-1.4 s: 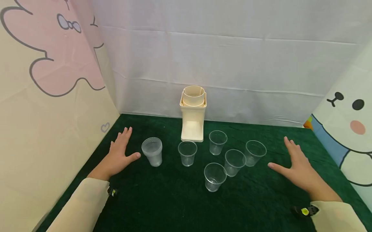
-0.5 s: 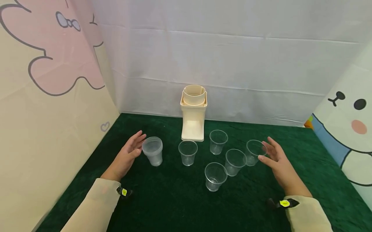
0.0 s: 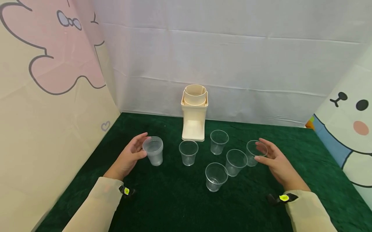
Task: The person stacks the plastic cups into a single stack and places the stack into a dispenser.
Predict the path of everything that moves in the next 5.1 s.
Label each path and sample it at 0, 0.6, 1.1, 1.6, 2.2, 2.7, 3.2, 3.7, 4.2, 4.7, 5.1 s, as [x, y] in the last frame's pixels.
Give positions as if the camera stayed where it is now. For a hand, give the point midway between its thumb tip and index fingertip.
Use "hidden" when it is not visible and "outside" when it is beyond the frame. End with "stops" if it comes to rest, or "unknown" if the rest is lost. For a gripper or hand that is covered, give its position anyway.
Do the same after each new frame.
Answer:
clear plastic cup: [255, 153] [254, 153] [255, 154] [256, 152] [258, 148] [259, 141] [247, 134] [226, 131] [203, 130] [182, 130] [169, 130]
right hand: [256, 146] [255, 147] [255, 147] [256, 145] [261, 141] [260, 134] [247, 128] [226, 124] [202, 124] [181, 124] [168, 123]

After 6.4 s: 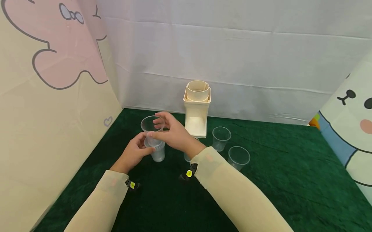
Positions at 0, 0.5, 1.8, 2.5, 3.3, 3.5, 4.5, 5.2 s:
clear plastic cup: [153, 130] [155, 133] [155, 141] [156, 144] stops
right hand: [151, 123] [153, 126] [154, 132] [162, 131] [191, 134] [198, 135] [240, 137] [241, 145]

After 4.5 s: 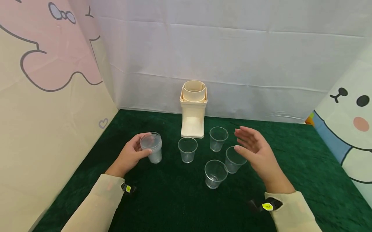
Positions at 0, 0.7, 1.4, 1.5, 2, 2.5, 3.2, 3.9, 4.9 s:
clear plastic cup: [234, 160] [234, 160] [236, 159] [236, 159] [236, 158] [235, 159] [235, 151] [219, 137] [195, 131]
right hand: [237, 137] [238, 145] [235, 153] [235, 153] [234, 153] [234, 153] [238, 145] [225, 133] [197, 126]

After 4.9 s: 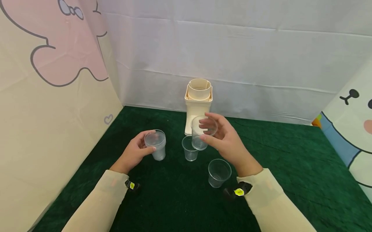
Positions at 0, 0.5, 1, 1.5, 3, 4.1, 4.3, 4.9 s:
clear plastic cup: [203, 132] [188, 129] [182, 126] [167, 128] [154, 131] [156, 142] stops
right hand: [202, 125] [186, 122] [179, 117] [164, 119] [151, 124] [156, 128] [159, 128] [177, 128]

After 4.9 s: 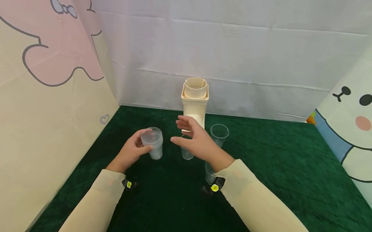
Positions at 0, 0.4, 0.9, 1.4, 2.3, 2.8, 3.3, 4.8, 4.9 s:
clear plastic cup: [210, 173] [210, 173] [210, 173] [210, 173] [210, 173] [210, 173] [215, 172] [200, 169] [199, 170]
right hand: [173, 127] [187, 130] [206, 136] [220, 142] [220, 157] [217, 164] [214, 167] [199, 164] [198, 165]

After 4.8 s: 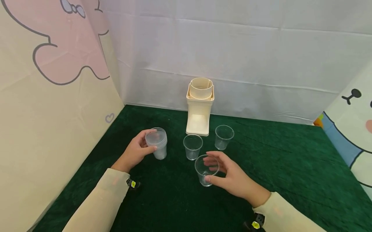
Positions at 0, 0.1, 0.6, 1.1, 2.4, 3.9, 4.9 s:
clear plastic cup: [206, 170] [205, 171] [191, 170] [177, 156] [159, 124] [157, 129] [158, 140]
right hand: [204, 164] [203, 165] [189, 164] [175, 149] [158, 116] [154, 121] [155, 128]

